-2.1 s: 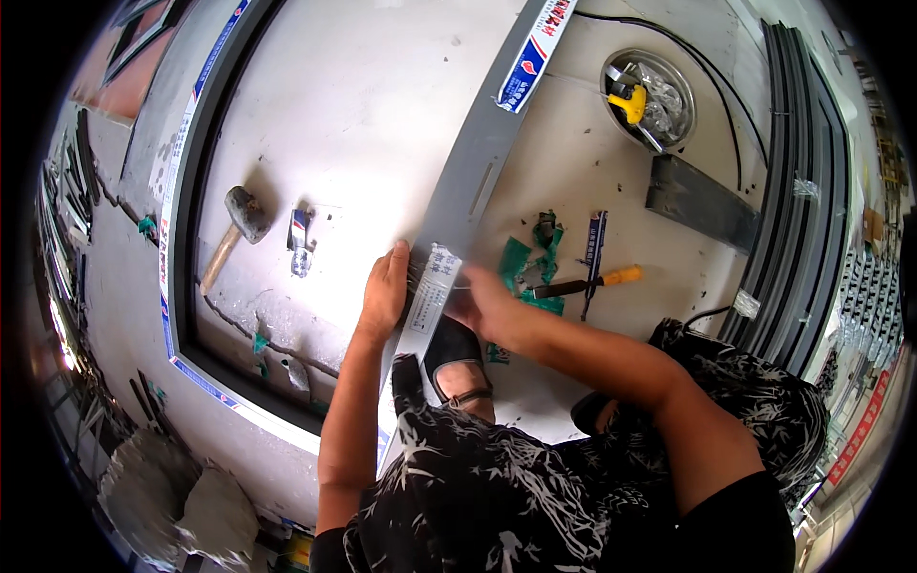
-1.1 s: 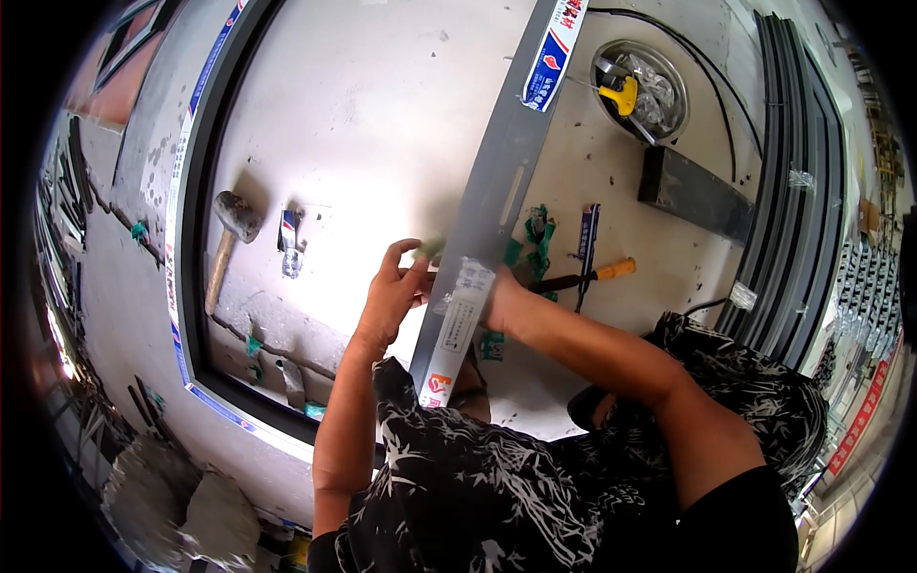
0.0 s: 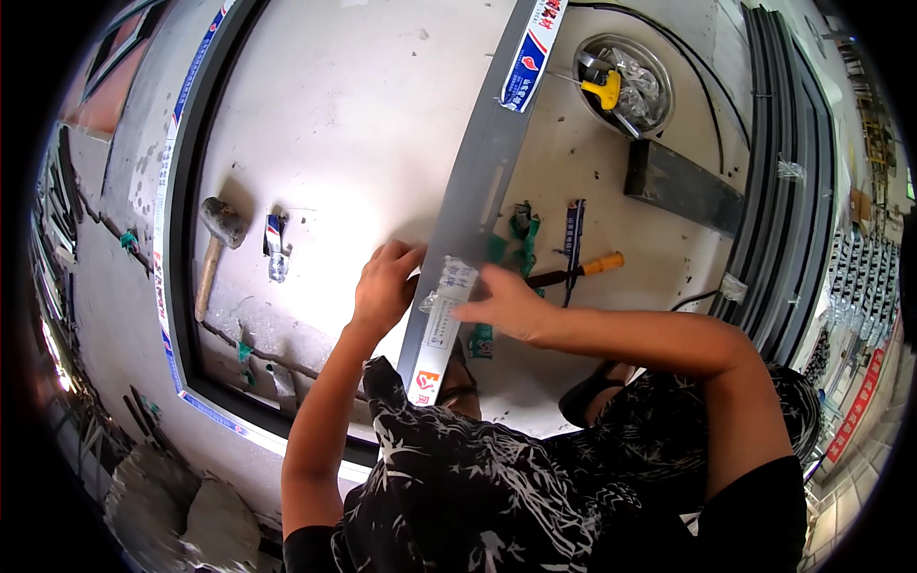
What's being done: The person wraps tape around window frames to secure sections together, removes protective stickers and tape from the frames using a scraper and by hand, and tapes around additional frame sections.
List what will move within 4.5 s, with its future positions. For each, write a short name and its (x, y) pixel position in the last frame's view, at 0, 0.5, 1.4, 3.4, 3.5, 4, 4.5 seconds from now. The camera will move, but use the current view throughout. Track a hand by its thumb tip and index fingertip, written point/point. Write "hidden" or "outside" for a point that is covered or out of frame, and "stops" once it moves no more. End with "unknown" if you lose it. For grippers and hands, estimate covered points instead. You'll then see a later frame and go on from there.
small roll of clear tape: hidden (398, 245) (480, 312) (384, 249) (389, 245) (458, 304) (512, 298)
left hand: (414, 279)/(426, 247) (392, 249)/(404, 239) (479, 331)/(464, 316) (380, 232)/(390, 223) (405, 240)/(398, 233) (473, 311)/(448, 297) (423, 274)/(415, 268)
right hand: (453, 307)/(456, 290) (448, 299)/(457, 284) (486, 293)/(465, 325) (428, 235)/(407, 260) (442, 240)/(419, 257) (483, 280)/(473, 320) (512, 278)/(508, 295)

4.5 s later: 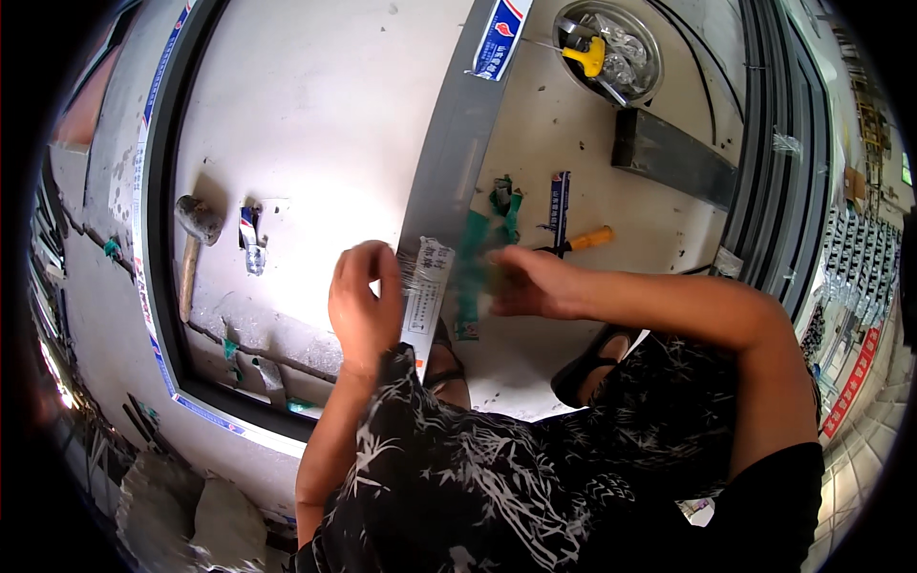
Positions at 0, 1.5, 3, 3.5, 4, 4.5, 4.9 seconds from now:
small roll of clear tape: (496, 278) (361, 242) (534, 263) (495, 285) (449, 311) (437, 322) (447, 298)
left hand: (399, 258)/(391, 252) (388, 242)/(366, 233) (514, 279)/(517, 272) (491, 249)/(493, 242) (435, 193)/(431, 197) (419, 203)/(417, 202) (509, 188)/(505, 184)
right hand: (495, 256)/(492, 275) (430, 219)/(409, 230) (531, 289)/(535, 277) (544, 364)/(543, 354) (445, 300)/(439, 253) (427, 305)/(410, 253) (432, 291)/(413, 277)

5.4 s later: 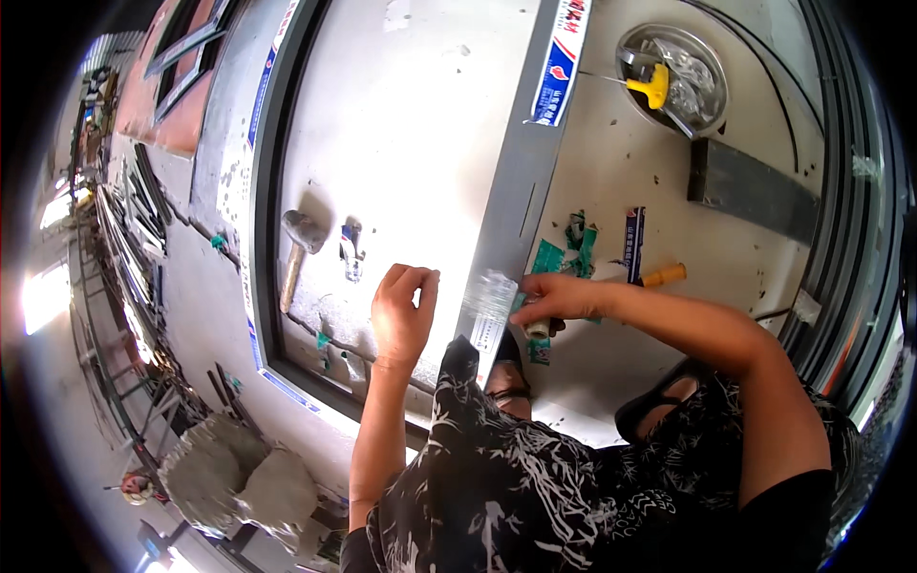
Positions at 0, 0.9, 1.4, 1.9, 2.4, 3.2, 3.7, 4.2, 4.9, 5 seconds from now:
small roll of clear tape: (537, 324) (575, 251) (536, 307) (487, 298) (406, 201) (300, 398) (201, 327) (193, 298) (174, 287) (166, 289)
grey aluminium window frame with branded stickers: (513, 209) (513, 209) (526, 195) (432, 200) (497, 26) hidden (610, 129) (524, 145) (492, 155) (488, 155)
left hand: (431, 279)/(429, 280) (313, 257)/(301, 249) (268, 229)/(250, 226) (127, 296)/(99, 302) unknown
right hand: (512, 320)/(520, 318) (550, 242)/(552, 237) (504, 300)/(526, 303) (453, 296)/(467, 292) (412, 221)/(386, 210) (348, 441)/(195, 296) (229, 358)/(186, 266) (214, 326)/(184, 262) (183, 313)/(165, 245) (167, 309)/(156, 247)

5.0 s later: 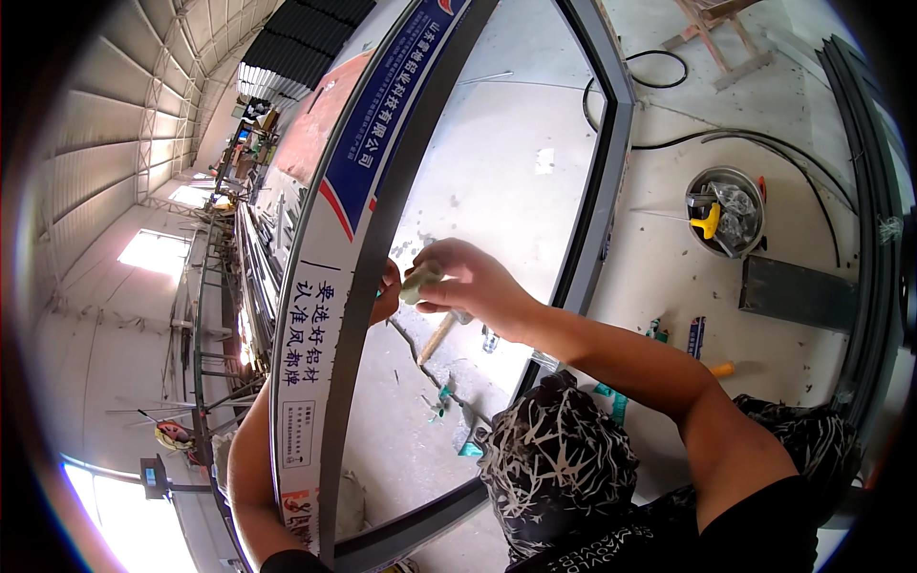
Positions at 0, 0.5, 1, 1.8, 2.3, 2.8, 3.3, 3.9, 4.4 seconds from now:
small roll of clear tape: (420, 282) (416, 280) (421, 283) (412, 253) (398, 275) (465, 265) (456, 252) (445, 237) (388, 248)
grey aluminium window frame with branded stickers: (585, 265) (582, 269) (582, 269) (592, 266) (592, 266) (592, 266) (599, 264) (596, 249) (598, 245)
left hand: (398, 289)/(393, 280) (395, 292)/(389, 288) (392, 279)/(387, 281) (204, 249)/(234, 235) (364, 345)/(365, 322) (196, 270)/(217, 274) (308, 249)/(313, 262) (318, 232)/(338, 198) (317, 214)/(337, 204)
right hand: (422, 289)/(416, 263) (427, 266)/(399, 269) (430, 254)/(411, 275) (425, 225)/(385, 242) (438, 203)/(380, 236) (478, 235)/(461, 253) (359, 193)/(325, 239) (419, 218)/(416, 225) (325, 326)/(322, 276)

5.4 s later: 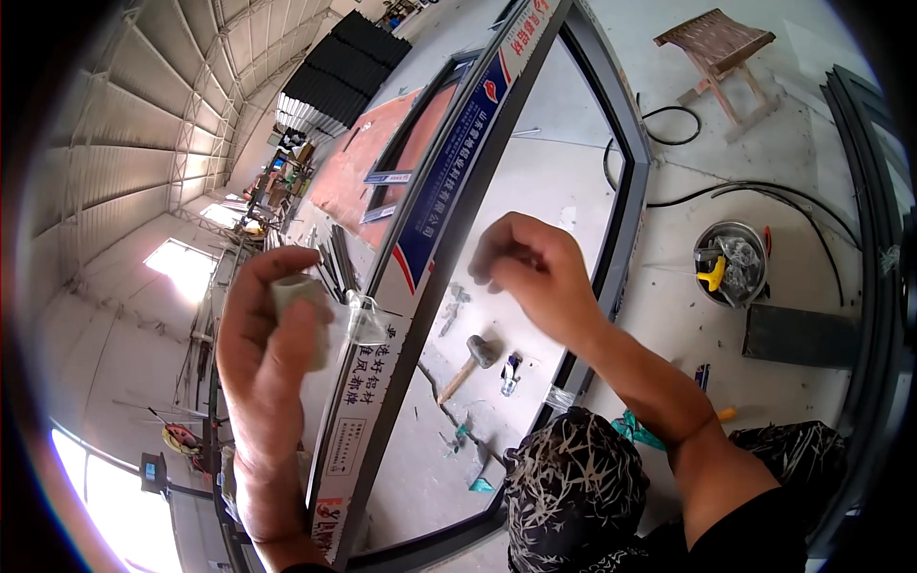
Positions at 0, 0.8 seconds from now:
small roll of clear tape: (299, 315) (254, 264)
left hand: (300, 303)/(307, 255) (269, 252)/(263, 241)
right hand: (495, 271)/(480, 262) (482, 314)/(482, 317)

